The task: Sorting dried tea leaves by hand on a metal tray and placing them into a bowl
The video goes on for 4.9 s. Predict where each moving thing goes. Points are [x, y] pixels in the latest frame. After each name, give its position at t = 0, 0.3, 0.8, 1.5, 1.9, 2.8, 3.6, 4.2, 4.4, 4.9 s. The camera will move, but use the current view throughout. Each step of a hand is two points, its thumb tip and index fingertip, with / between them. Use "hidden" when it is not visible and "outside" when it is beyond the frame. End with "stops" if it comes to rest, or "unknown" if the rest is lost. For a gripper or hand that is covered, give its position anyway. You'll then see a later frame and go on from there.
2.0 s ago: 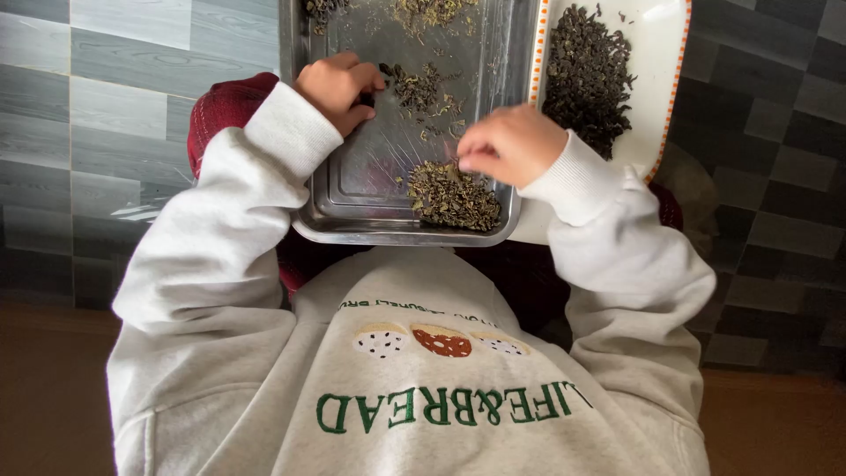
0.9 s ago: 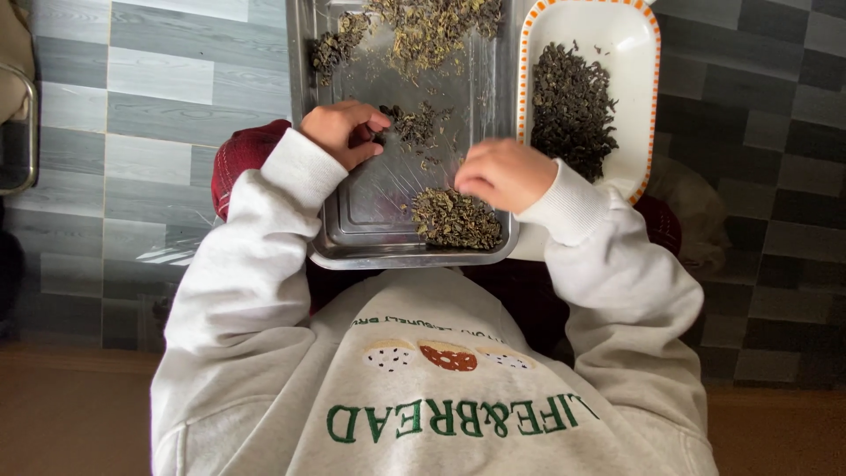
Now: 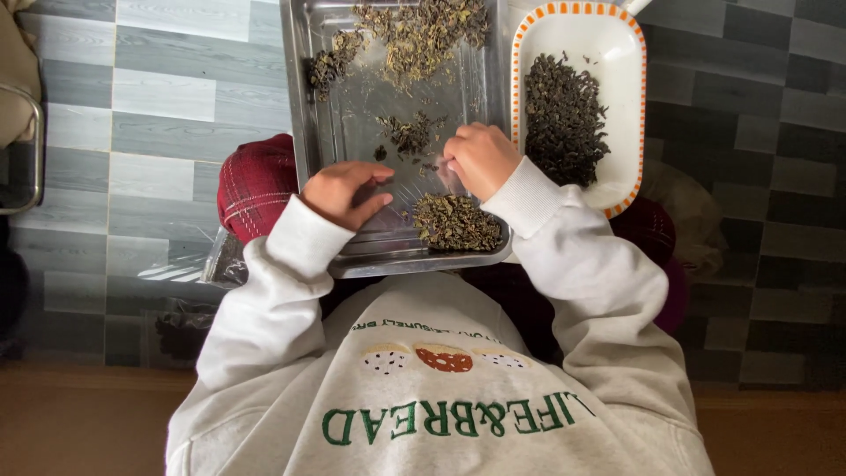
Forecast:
small bunch of dark dried tea leaves: [410, 135] [410, 135] [410, 135] [410, 135] [410, 135] [410, 135] [400, 139] [401, 131] [415, 109] [620, 107]
left hand: [389, 197]/[388, 177] [391, 199]/[389, 180] [388, 132]/[394, 120] [395, 115]/[402, 117] [428, 217]/[426, 217] [377, 187]/[375, 182] [381, 193]/[375, 190] [379, 194]/[376, 191] [376, 194]/[375, 189] [344, 192]/[346, 172]
right hand: [452, 167]/[451, 165] [448, 161]/[446, 159] [453, 173]/[457, 181] [446, 177]/[450, 172] [449, 148]/[443, 132] [414, 114]/[422, 117] [366, 161]/[389, 117] [382, 116]/[396, 125] [400, 83]/[408, 108] [623, 69]/[619, 89]

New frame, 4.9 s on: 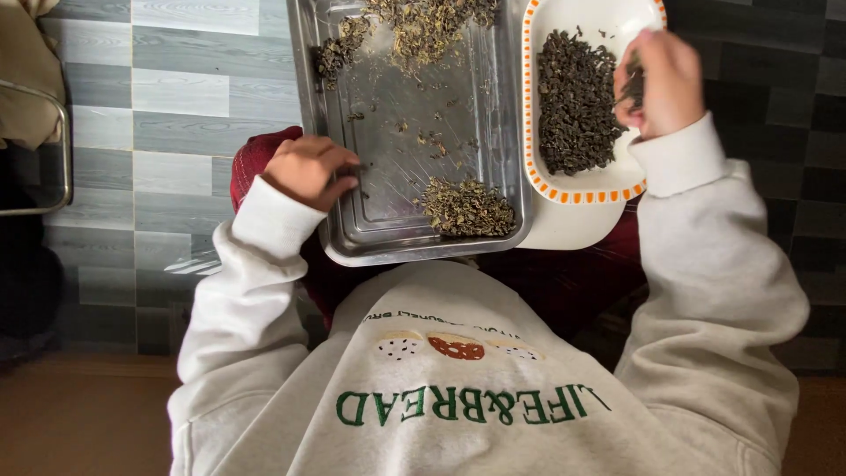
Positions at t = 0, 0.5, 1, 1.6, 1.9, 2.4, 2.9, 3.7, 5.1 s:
left hand: [353, 182]/[354, 162] [368, 188]/[364, 184] [402, 189]/[402, 177] [407, 192]/[404, 189] [354, 145]/[356, 142] [339, 120]/[347, 120] [380, 127]/[379, 119] [581, 92]/[572, 96] [360, 111]/[362, 92]
right hand: [637, 43]/[633, 66] [444, 149]/[449, 139] [457, 183]/[464, 186] [433, 162]/[435, 162] [479, 135]/[483, 133] [479, 159]/[482, 144] [443, 159]/[458, 158] [577, 151]/[573, 148] [460, 155]/[464, 142]

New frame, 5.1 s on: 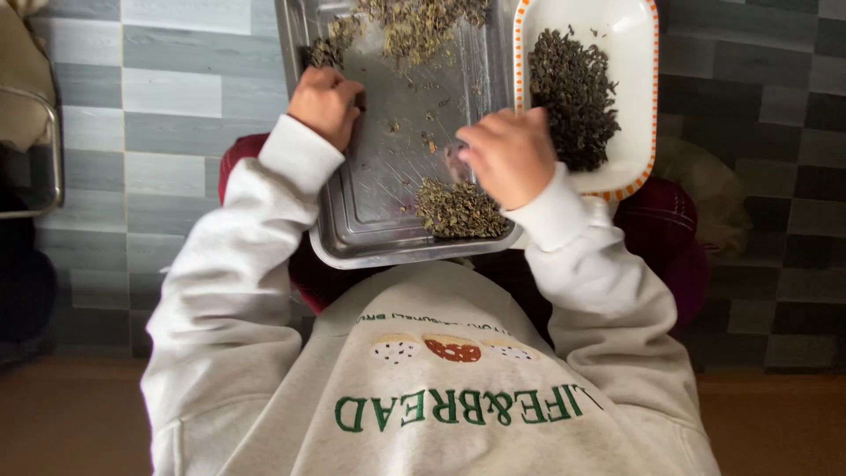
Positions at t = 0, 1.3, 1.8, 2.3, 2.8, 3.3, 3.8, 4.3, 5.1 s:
left hand: [356, 107]/[358, 87] [389, 122]/[383, 117] [425, 141]/[425, 130] [419, 138]/[417, 136] [420, 142]/[415, 137] [434, 142]/[425, 136] [356, 123]/[350, 115] [294, 164]/[289, 156] [411, 129]/[409, 118]
right hand: [458, 151]/[461, 138] [451, 156]/[452, 154] [475, 148]/[470, 141] [527, 122]/[529, 117] [458, 168]/[459, 168] [451, 124]/[444, 108] [432, 122]/[441, 122] [446, 128]/[447, 122] [581, 135]/[585, 125]

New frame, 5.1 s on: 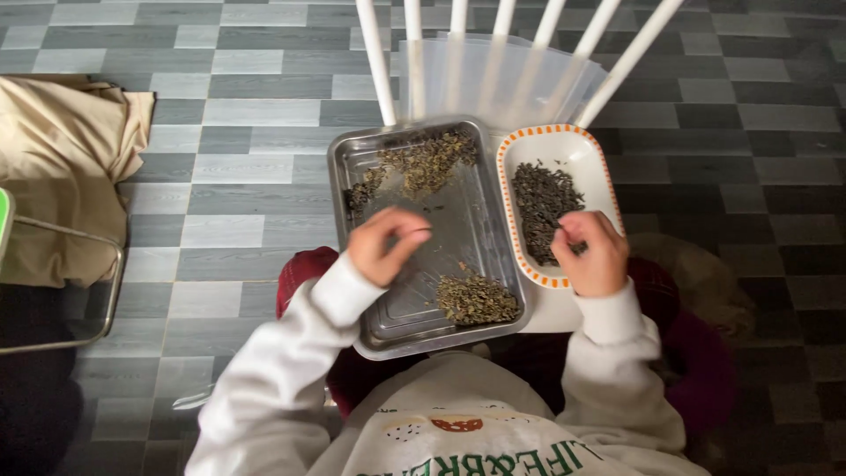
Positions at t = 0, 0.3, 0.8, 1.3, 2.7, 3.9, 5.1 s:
left hand: [430, 235]/[428, 227] [567, 223]/[566, 219] [521, 218]/[522, 209] [376, 283]/[385, 277] [448, 260]/[460, 257] [417, 288]/[423, 283] [364, 287]/[364, 273]
right hand: [561, 230]/[562, 223] [565, 242]/[574, 235] [585, 247]/[589, 228] [454, 230]/[453, 209] [559, 250]/[553, 239] [474, 286]/[481, 289] [598, 237]/[587, 231]

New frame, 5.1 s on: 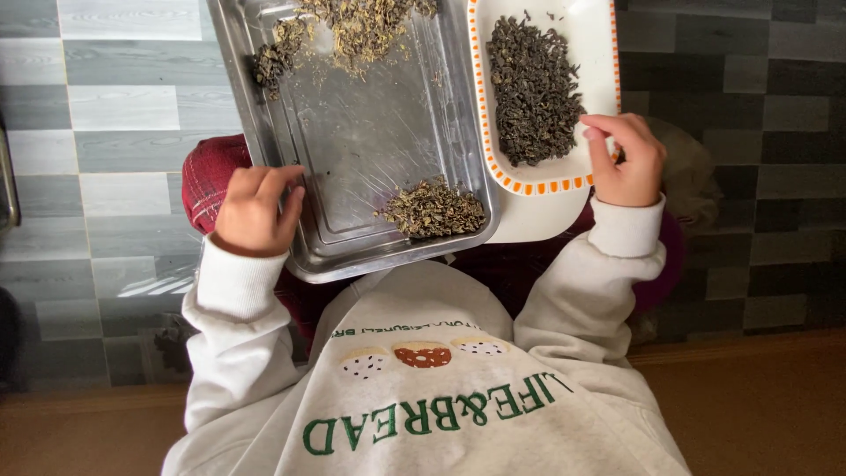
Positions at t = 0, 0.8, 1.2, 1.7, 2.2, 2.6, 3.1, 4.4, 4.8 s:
clump of mixed green-brown tea leaves: [279, 54] [279, 54] [280, 43] [343, 100] [356, 125] [364, 129] [367, 125] [340, 122] [354, 127]
left hand: [301, 189]/[298, 172] [294, 102]/[264, 31] [279, 62]/[274, 37] [360, 108]/[349, 100] [346, 151]/[344, 107] [369, 157]/[365, 109] [367, 140]/[366, 122] [296, 151]/[298, 115] [347, 168]/[342, 132]
right hand: [593, 128]/[581, 119] [637, 145]/[631, 126] [629, 145]/[622, 128] [623, 148]/[614, 129] [606, 134]/[610, 119] [401, 141]/[402, 130] [381, 125]/[382, 120] [344, 170]/[348, 144] [388, 176]/[384, 129]

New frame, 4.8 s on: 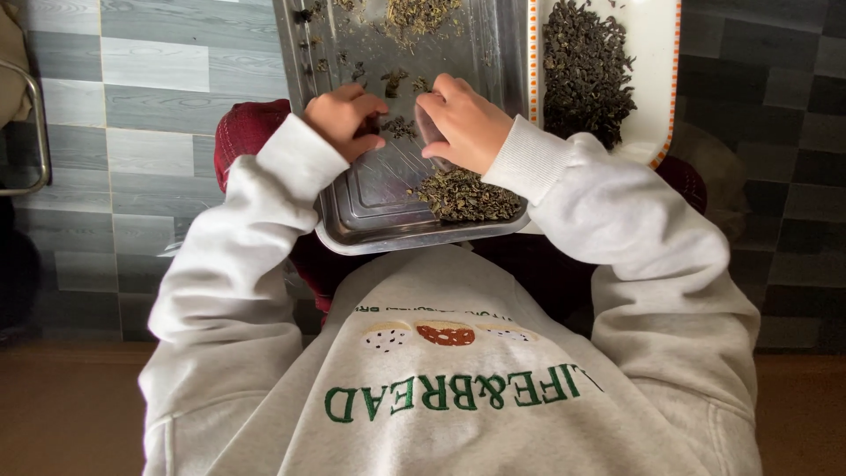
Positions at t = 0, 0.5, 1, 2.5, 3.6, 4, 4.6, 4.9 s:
clump of mixed green-brown tea leaves: [395, 103] [395, 103] [401, 87] hidden hidden hidden hidden hidden
left hand: [384, 146]/[383, 108] [378, 148]/[380, 116] [395, 102]/[408, 66] [387, 72]/[395, 57] [335, 29]/[325, 34] [252, 22]/[255, 28] [481, 212]/[486, 181] [461, 200]/[466, 169]
right hand: [425, 158]/[426, 109] [434, 127]/[430, 96] [422, 91]/[416, 83] [420, 74]/[424, 78] [393, 80]/[391, 69] [414, 42]/[418, 44] [481, 206]/[484, 196] [470, 175]/[450, 173]

